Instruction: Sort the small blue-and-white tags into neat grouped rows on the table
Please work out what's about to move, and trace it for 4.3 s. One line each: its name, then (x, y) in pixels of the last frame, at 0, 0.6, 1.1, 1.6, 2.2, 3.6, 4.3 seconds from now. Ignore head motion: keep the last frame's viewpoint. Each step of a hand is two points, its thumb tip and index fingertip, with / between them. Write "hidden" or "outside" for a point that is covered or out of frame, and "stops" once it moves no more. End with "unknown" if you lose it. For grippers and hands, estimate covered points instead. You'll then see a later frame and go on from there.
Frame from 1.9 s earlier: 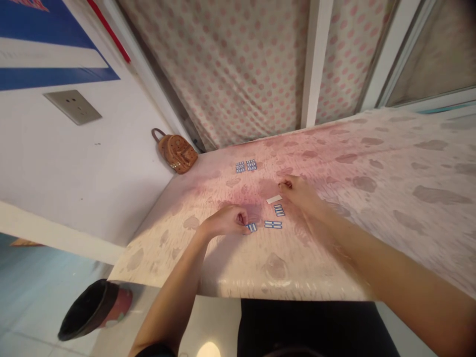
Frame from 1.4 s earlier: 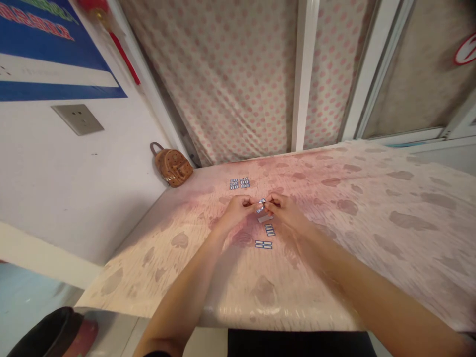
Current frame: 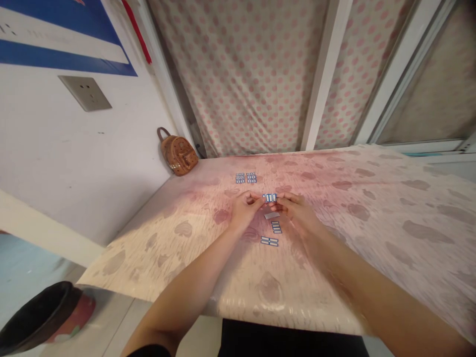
left hand: (267, 197)/(262, 200) (269, 199)/(269, 198) (269, 199)/(268, 203) (270, 201)/(271, 193) (271, 200)/(273, 197) (258, 194)/(259, 198) (256, 195)/(257, 198)
right hand: (274, 198)/(275, 201) (276, 194)/(274, 200) (276, 194)/(273, 201) (276, 195)/(275, 200) (275, 194)/(275, 200) (275, 213)/(272, 212) (277, 225)/(280, 224)

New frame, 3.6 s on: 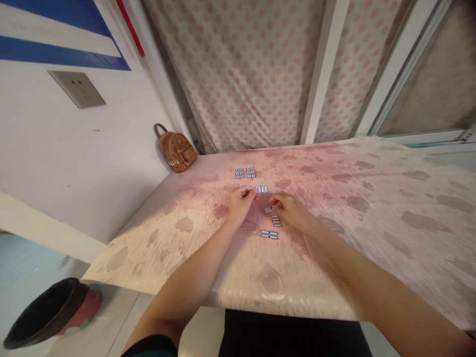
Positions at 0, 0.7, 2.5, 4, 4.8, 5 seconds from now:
blue-and-white four-label tag sheet: (269, 209) (269, 209) (273, 197) (268, 196) (261, 192) (262, 193)
right hand: (275, 207)/(271, 206) (277, 219)/(280, 218) (275, 195)/(274, 196) (278, 194)/(277, 193) (279, 222)/(276, 219) (280, 223)/(276, 219)

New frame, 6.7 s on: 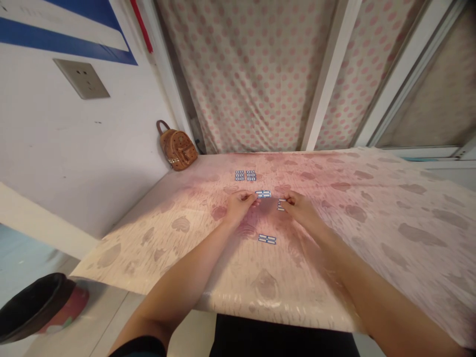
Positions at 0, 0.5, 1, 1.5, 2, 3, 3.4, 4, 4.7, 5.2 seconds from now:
left hand: (259, 193)/(258, 197) (264, 197)/(263, 200) (262, 195)/(262, 199) (266, 197)/(265, 201) (267, 197)/(265, 201) (261, 194)/(261, 197) (266, 196)/(264, 199) (267, 197)/(265, 199) stops
right hand: (282, 202)/(283, 204) (275, 200)/(277, 202) (277, 199)/(276, 198) (273, 201)/(275, 198) (276, 196)/(278, 198) (270, 204)/(266, 201) (275, 197)/(278, 200) (276, 195)/(282, 199) (273, 197)/(272, 198) (273, 197)/(272, 199)

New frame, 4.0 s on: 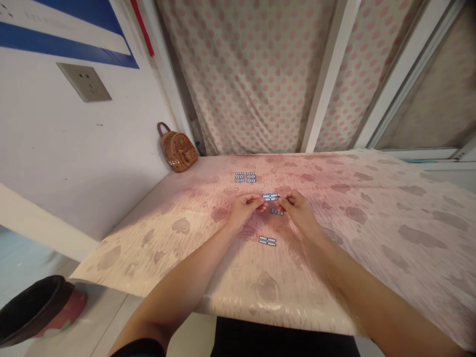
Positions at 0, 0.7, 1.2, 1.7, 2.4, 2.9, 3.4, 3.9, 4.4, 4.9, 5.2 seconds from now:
blue-and-white striped tag strip: hidden hidden hidden hidden hidden hidden hidden (266, 200) (261, 195) (274, 208) (274, 208)
left hand: (267, 198)/(265, 201) (269, 199)/(270, 202) (268, 198)/(268, 202) (269, 201)/(269, 202) (270, 200)/(268, 202) (264, 196)/(261, 199) (264, 196)/(262, 198) (263, 195)/(261, 198) (258, 192)/(257, 196) (273, 203)/(271, 206) (273, 203)/(271, 207)
right hand: (276, 196)/(282, 200) (273, 198)/(272, 200) (273, 199)/(272, 200) (272, 199)/(270, 200) (271, 201)/(272, 197) (275, 200)/(275, 199) (276, 200)/(272, 195) (274, 204)/(273, 205) (280, 198)/(280, 198) (275, 200)/(274, 202) (273, 201)/(272, 202)

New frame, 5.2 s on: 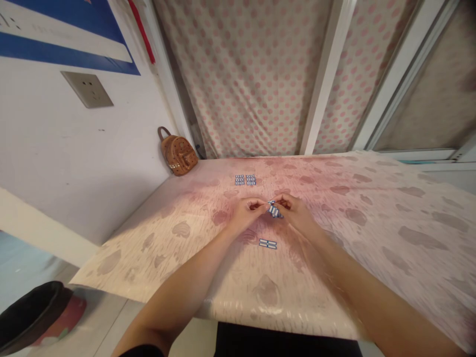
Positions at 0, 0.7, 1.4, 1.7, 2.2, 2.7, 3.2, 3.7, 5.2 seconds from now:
blue-and-white striped tag strip: (274, 210) (271, 206) (269, 204) stops
blue-and-white narrow tag strip: (280, 215) (280, 215) (280, 215) (280, 215) (280, 215) (280, 215) (280, 215) (280, 215) (271, 206)
left hand: (273, 206)/(271, 210) (268, 202)/(268, 206) (266, 200)/(267, 205) (269, 203)/(266, 194) (270, 204)/(268, 204) (268, 201)/(266, 203) stops
right hand: (273, 204)/(272, 205) (277, 202)/(274, 204) (272, 205)/(274, 206) (273, 203)/(277, 206) (273, 204)/(276, 208) (272, 208)/(268, 200) (272, 206)/(268, 199) (278, 200)/(275, 206) (275, 206)/(278, 212)

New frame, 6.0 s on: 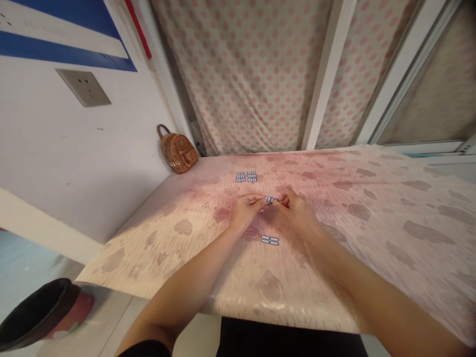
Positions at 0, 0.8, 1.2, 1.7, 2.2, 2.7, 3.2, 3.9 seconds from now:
blue-and-white four-label tag sheet: (270, 240) (265, 240) (265, 212) (272, 204) (272, 202) stops
left hand: (269, 199)/(268, 201) (256, 194)/(256, 196) (260, 195)/(259, 197) (268, 199)/(267, 201) (271, 200)/(270, 202) (268, 197)/(267, 198) stops
right hand: (276, 201)/(281, 203) (269, 240)/(273, 237) (270, 215)/(270, 217) (280, 202)/(279, 205) (280, 201)/(280, 204) (286, 194)/(281, 194) (274, 205)/(270, 199) (277, 200)/(278, 205)

